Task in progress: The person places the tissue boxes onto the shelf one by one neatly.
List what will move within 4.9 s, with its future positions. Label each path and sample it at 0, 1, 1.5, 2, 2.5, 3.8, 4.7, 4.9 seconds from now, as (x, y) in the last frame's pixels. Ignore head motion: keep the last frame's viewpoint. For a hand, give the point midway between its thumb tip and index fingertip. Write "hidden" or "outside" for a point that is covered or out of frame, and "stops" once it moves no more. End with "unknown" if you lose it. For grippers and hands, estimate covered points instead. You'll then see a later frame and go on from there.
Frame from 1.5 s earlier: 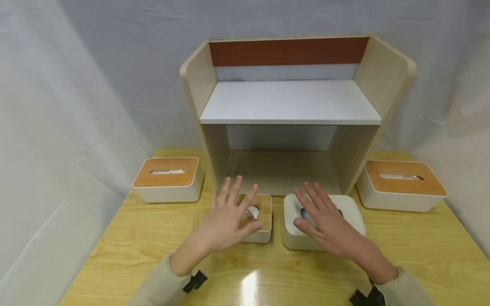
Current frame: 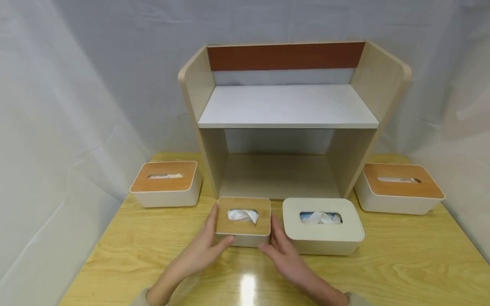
small white tissue box with wooden lid: (243, 221) (242, 221) (244, 209) (245, 198) (245, 193) (246, 182) (246, 174) (245, 172)
left hand: (219, 216) (219, 214) (221, 203) (221, 193) (220, 190) (222, 187) (223, 181) (223, 179)
right hand: (260, 223) (258, 228) (257, 215) (255, 200) (257, 197) (255, 191) (256, 184) (255, 183)

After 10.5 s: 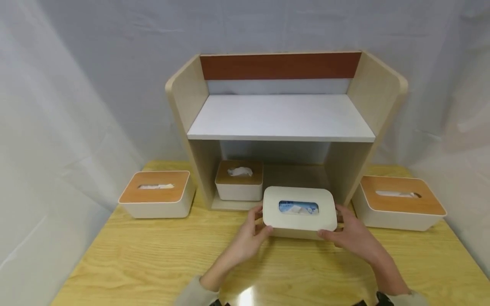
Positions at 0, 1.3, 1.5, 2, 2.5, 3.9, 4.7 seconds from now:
cream tissue box: (299, 212) (299, 197) (298, 195) (299, 191) (299, 187) stops
left hand: (260, 212) (262, 211) (262, 209) (264, 206) (265, 201) (267, 198) (280, 205)
right hand: (316, 215) (322, 204) (321, 204) (321, 201) (317, 200) (315, 200) (322, 201)

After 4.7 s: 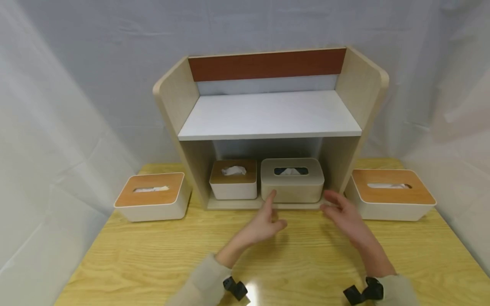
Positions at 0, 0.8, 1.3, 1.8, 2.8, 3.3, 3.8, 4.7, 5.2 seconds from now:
large white tissue box with wooden lid: (390, 194) (390, 194) (390, 194) (390, 194) (406, 198) (412, 198) (406, 200) (378, 200) (359, 193)
left hand: (273, 202) (321, 215) (349, 210) (353, 202) (366, 212) (367, 215) (356, 218) (328, 214) (306, 201)
right hand: (315, 197) (355, 199) (414, 189) (406, 198) (424, 203) (437, 204) (436, 204) (415, 205) (395, 203)

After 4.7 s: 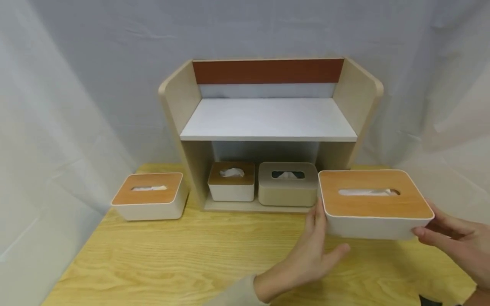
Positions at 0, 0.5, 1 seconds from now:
large white tissue box with wooden lid: (371, 203) (354, 196) (340, 187)
left hand: (323, 216) (303, 202) (291, 196)
right hand: (406, 209) (387, 207) (370, 200)

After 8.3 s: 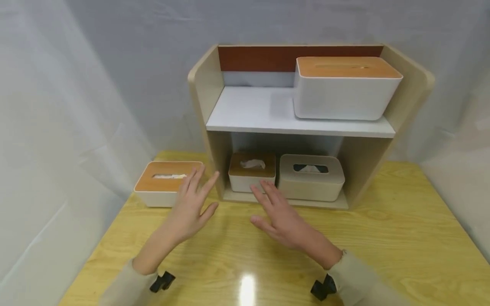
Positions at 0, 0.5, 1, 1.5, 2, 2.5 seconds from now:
medium white tissue box with wooden lid: (171, 184) (171, 184) (171, 184) (170, 185) (168, 188) (161, 189)
left hand: (211, 188) (162, 182) (141, 175) (145, 179) (145, 184) (135, 189)
right hand: (245, 199) (220, 195) (195, 189) (186, 184) (186, 191) (184, 193)

